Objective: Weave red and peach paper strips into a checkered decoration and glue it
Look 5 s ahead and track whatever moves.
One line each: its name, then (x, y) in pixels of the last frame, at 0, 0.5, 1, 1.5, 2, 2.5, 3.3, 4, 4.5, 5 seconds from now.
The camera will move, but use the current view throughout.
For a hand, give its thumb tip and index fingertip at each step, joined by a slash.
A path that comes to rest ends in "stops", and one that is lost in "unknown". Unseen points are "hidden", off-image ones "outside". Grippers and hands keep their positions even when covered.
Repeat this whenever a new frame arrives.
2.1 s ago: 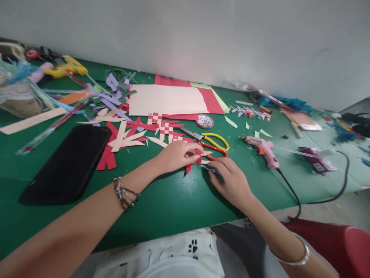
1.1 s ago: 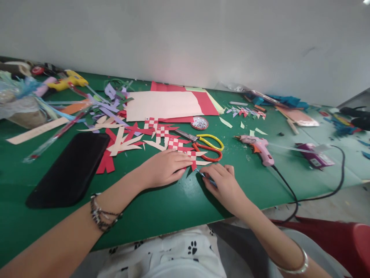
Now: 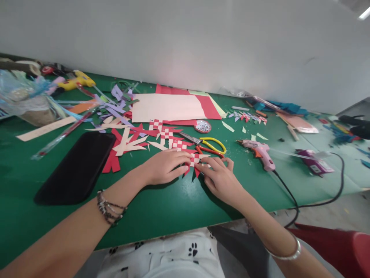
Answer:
red and peach woven decoration: (175, 142) (174, 140) (174, 141) (172, 142) (173, 143) (173, 143) (175, 143) (175, 143) (176, 145) (166, 141)
light blue tassel: hidden hidden hidden (220, 194) (220, 194) (214, 188) (217, 182) (218, 177) (212, 184) (214, 185)
left hand: (188, 168)/(193, 166) (188, 171)/(194, 166) (189, 174)/(194, 167) (188, 182)/(196, 168) (186, 181)/(195, 167) (186, 183)/(195, 166) (187, 183)/(196, 168) (187, 184)/(196, 167) (176, 152)/(180, 144) (145, 139)/(148, 133)
right hand: (208, 173)/(195, 167) (213, 169)/(195, 165) (208, 174)/(193, 168) (211, 169)/(193, 168) (209, 171)/(196, 166) (208, 178)/(208, 180) (212, 174)/(213, 180) (213, 169)/(213, 174) (216, 177)/(216, 185) (166, 151)/(172, 144)

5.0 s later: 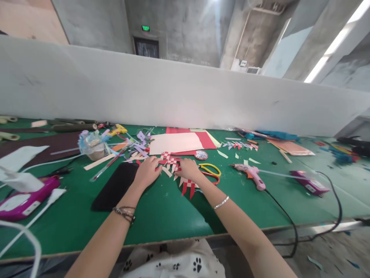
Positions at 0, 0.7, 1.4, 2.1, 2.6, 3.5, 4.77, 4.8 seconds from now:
red and peach woven decoration: (175, 166) (178, 164) (177, 152) (186, 119) (191, 109) (178, 120) (182, 126) (183, 126)
light blue tassel: (210, 197) (213, 199) (206, 197) (184, 166) (174, 159) hidden (180, 179) (179, 179)
pointed peach paper strip: (167, 172) (170, 175) (173, 185) stops
left hand: (161, 165)/(163, 161) (162, 159)/(162, 156) (170, 142)/(164, 132) (185, 158)/(187, 153) (179, 166)/(181, 170) (170, 158)/(169, 155) (169, 159)/(174, 159) (167, 157)/(174, 159)
right hand: (175, 174)/(179, 168) (181, 162)/(183, 161) (176, 155)/(174, 155) (184, 102)/(182, 103) (188, 99)/(188, 101) (173, 115)/(172, 114) (182, 119)/(179, 118) (182, 119)/(180, 117)

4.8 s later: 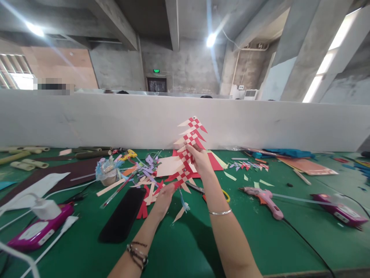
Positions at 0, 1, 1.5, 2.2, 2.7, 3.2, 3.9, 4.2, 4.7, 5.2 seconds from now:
red and peach woven decoration: (188, 151) (201, 158) (202, 157) (203, 157) (205, 156) (207, 155) (209, 154) (194, 150) (191, 151) (189, 154)
light blue tassel: (186, 205) (194, 189) (191, 203) (188, 201) (186, 201) (187, 200) (188, 200) (189, 199) (188, 202) (186, 205)
left hand: (174, 182)/(181, 183) (200, 190)/(199, 192) (191, 183)/(193, 184) (189, 182)/(188, 183) (187, 181)/(188, 185) (192, 183)/(192, 190) (177, 183)/(181, 182) (175, 181)/(183, 178) (187, 181)/(186, 178) (183, 180)/(185, 182)
right hand: (187, 146)/(185, 144) (212, 148)/(209, 151) (214, 148)/(212, 152) (216, 148)/(214, 153) (217, 147)/(216, 152) (220, 146)/(218, 151) (213, 143)/(211, 148) (193, 147)/(197, 155) (190, 149)/(190, 152) (190, 148)/(191, 154)

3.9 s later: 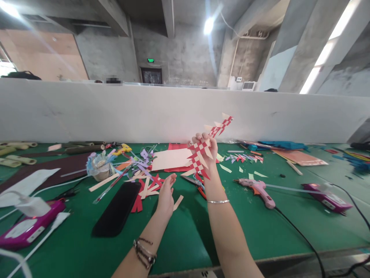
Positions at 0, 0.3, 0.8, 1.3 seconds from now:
red and peach woven decoration: (203, 147) (188, 143) (186, 144) (183, 148)
left hand: (171, 177)/(175, 176) (170, 175)/(178, 172) (181, 175)/(181, 172) (177, 174)/(179, 176)
right hand: (208, 135)/(205, 141) (187, 140)/(191, 148) (184, 142)/(184, 146) (183, 141)/(185, 147)

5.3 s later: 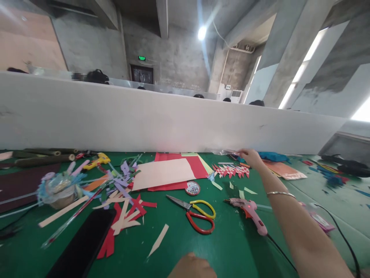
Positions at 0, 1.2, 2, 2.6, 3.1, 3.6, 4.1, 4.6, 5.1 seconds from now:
yellow and red handled scissors: (195, 211) (182, 221) (160, 207) stops
large peach paper sheet: (164, 173) (164, 173) (161, 179) (165, 185) (165, 241) (162, 258) (154, 253) (163, 259) (161, 266)
pointed peach paper strip: (159, 240) (160, 237) (126, 218) hidden hidden hidden hidden hidden hidden
right hand: (241, 154)/(237, 155) (190, 223)/(188, 214) (166, 193)/(165, 187) (176, 188)/(174, 190) (186, 244)/(185, 255) (174, 263)/(174, 271) (213, 219)/(212, 231) (176, 243)/(178, 252) (190, 244)/(194, 248)

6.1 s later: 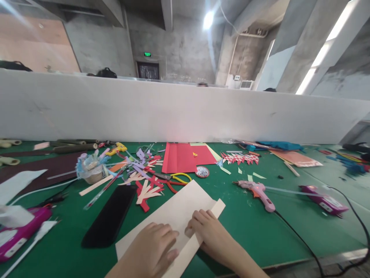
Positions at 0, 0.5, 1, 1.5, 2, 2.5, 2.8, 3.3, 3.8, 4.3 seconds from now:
large peach paper sheet: (173, 220) (168, 211) (171, 212) (178, 218) (178, 217) (173, 212) (173, 215) (172, 215) (177, 217) (177, 216)
left hand: (180, 252)/(179, 246) (178, 252)/(174, 257) (197, 237)/(194, 244) (183, 170)/(183, 165) (187, 167)/(180, 173) (179, 157)/(177, 164) (183, 157)/(180, 168) (180, 156)/(180, 165) (177, 154)/(174, 165) (177, 159)/(169, 165)
right hand: (195, 237)/(191, 234) (194, 189)/(185, 184) (189, 189)/(192, 179) (191, 178)/(192, 180) (190, 167)/(192, 178) (182, 158)/(187, 165) (183, 157)/(187, 164) (181, 158)/(181, 166) (182, 157)/(186, 166) (182, 162)/(185, 168)

